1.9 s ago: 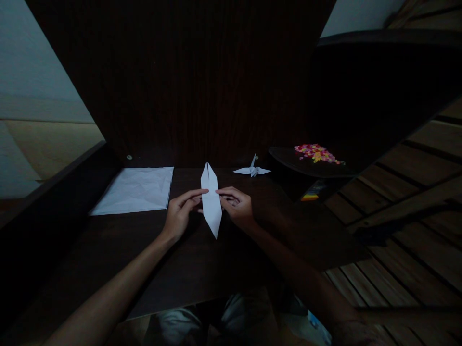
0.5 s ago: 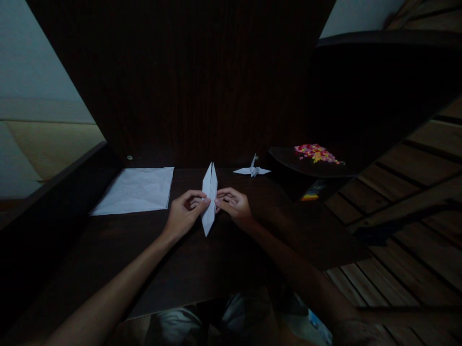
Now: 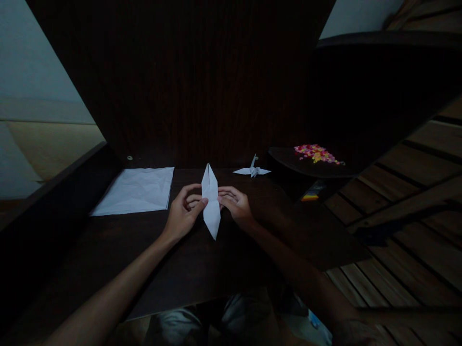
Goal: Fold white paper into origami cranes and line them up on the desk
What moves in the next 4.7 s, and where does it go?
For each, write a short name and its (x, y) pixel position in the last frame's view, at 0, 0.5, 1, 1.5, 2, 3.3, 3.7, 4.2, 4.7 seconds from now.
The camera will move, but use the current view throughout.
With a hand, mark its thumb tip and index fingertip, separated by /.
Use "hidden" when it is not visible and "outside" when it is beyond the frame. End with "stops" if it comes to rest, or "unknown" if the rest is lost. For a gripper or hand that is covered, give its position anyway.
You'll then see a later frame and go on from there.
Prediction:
white folded paper crane: (211, 201) (210, 206) (211, 206) (211, 205) (212, 205) (214, 219) (209, 220) (207, 212) (214, 206)
left hand: (208, 201)/(201, 187) (201, 201)/(206, 196) (208, 204)/(207, 196) (210, 201)/(209, 200) (211, 203)/(204, 183) (210, 201)/(208, 209) (206, 197)/(201, 206) (204, 194)/(199, 192) (214, 210)/(215, 196)
right hand: (217, 198)/(217, 191) (219, 199)/(216, 196) (220, 202)/(215, 195) (217, 201)/(218, 200) (216, 200)/(223, 193) (216, 199)/(218, 207) (210, 209)/(210, 195) (206, 217)/(204, 204) (214, 203)/(211, 198)

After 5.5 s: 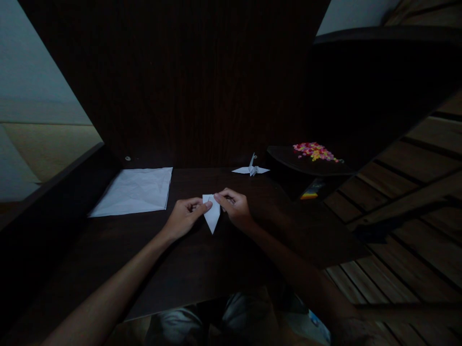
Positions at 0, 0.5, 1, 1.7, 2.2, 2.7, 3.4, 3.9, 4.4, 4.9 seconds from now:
white folded paper crane: (212, 210) (211, 211) (210, 211) (211, 205) (212, 205) (213, 207) (215, 211) (217, 216) (212, 203) (207, 199)
left hand: (212, 205)/(210, 213) (212, 203)/(212, 212) (211, 205)/(208, 207) (210, 202)/(203, 208) (210, 202)/(206, 207) (210, 203)/(208, 208) (212, 207)/(210, 212) (213, 207)/(210, 218) (204, 198)/(204, 210) (204, 198)/(201, 200)
right hand: (216, 196)/(216, 202) (214, 198)/(214, 196) (213, 202)/(213, 193) (210, 204)/(211, 188) (211, 203)/(211, 190) (212, 203)/(213, 197) (210, 204)/(213, 205) (212, 202)/(215, 208) (215, 196)/(216, 205) (211, 207)/(215, 203)

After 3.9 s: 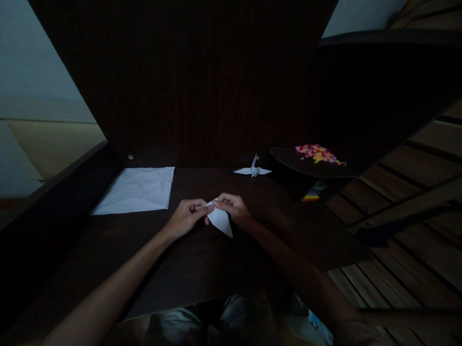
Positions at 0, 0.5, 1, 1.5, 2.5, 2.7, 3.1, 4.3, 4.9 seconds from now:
white folded paper crane: (219, 216) (214, 203) (208, 199) (218, 207) (210, 189) (210, 189) (214, 188) (211, 190) (211, 194)
left hand: (215, 207)/(212, 218) (206, 197)/(206, 210) (206, 198)/(203, 200) (214, 214)/(212, 219) (209, 200)/(203, 193) (208, 200)/(204, 198) (213, 204)/(211, 196) (207, 200)/(207, 185) (208, 200)/(203, 184)
right hand: (213, 202)/(217, 208) (217, 196)/(218, 206) (213, 207)/(216, 203) (226, 188)/(230, 198) (214, 203)/(217, 202) (212, 205)/(213, 202) (215, 203)/(215, 201) (216, 201)/(215, 184) (217, 199)/(215, 186)

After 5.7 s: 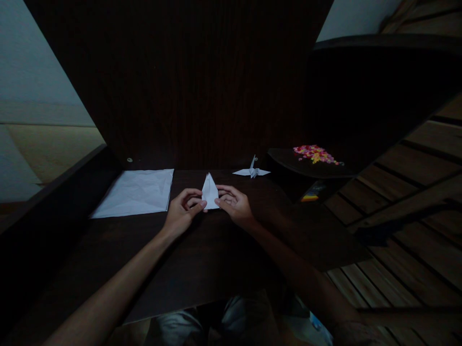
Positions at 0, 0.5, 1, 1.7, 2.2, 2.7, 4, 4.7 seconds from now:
left hand: (208, 203)/(202, 195) (206, 204)/(210, 201) (208, 203)/(208, 199) (209, 204)/(206, 198) (209, 204)/(201, 188) (209, 206)/(202, 192) (203, 208)/(212, 200) (209, 207)/(208, 204)
right hand: (216, 202)/(215, 188) (219, 200)/(214, 201) (215, 204)/(213, 199) (215, 202)/(215, 196) (214, 204)/(218, 186) (213, 208)/(217, 194) (222, 202)/(213, 197) (214, 205)/(217, 206)

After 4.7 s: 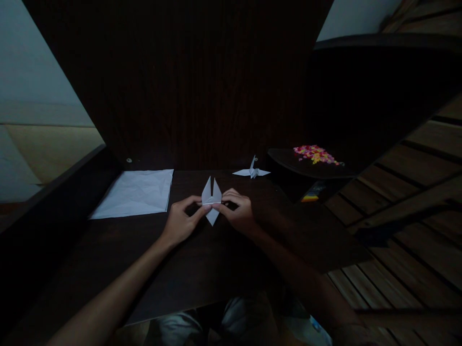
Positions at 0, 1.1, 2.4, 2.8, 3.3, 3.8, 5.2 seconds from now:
white folded paper crane: (212, 201) (209, 204) (213, 204) (209, 205) (211, 208) stops
left hand: (209, 207)/(208, 204) (211, 207)/(208, 208) (211, 205)/(206, 195) (213, 208)/(210, 201) (213, 209)/(216, 199) (215, 212)/(212, 208) (216, 209)/(210, 206)
right hand: (214, 205)/(217, 207) (213, 202)/(217, 200) (216, 200)/(216, 202) (217, 195)/(215, 202) (221, 196)/(217, 191) (221, 203)/(222, 184) (216, 195)/(222, 192)

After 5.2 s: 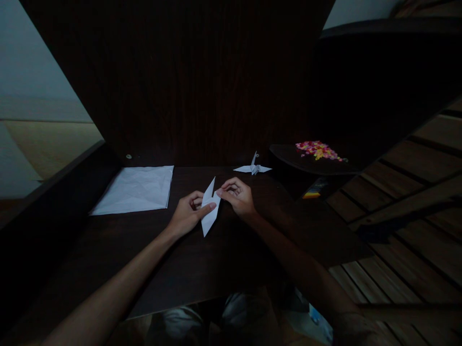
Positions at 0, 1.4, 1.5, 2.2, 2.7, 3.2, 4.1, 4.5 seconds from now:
left hand: (217, 206)/(210, 202) (207, 194)/(205, 199) (206, 193)/(205, 198) (205, 194)/(203, 198) (207, 198)/(210, 198) (211, 203)/(203, 190) (213, 207)/(214, 197) (213, 206)/(213, 193)
right hand: (216, 192)/(223, 188) (213, 200)/(211, 190) (214, 199)/(211, 189) (213, 199)/(210, 192) (216, 193)/(221, 191) (213, 201)/(214, 197) (216, 199)/(217, 200) (218, 196)/(221, 197)

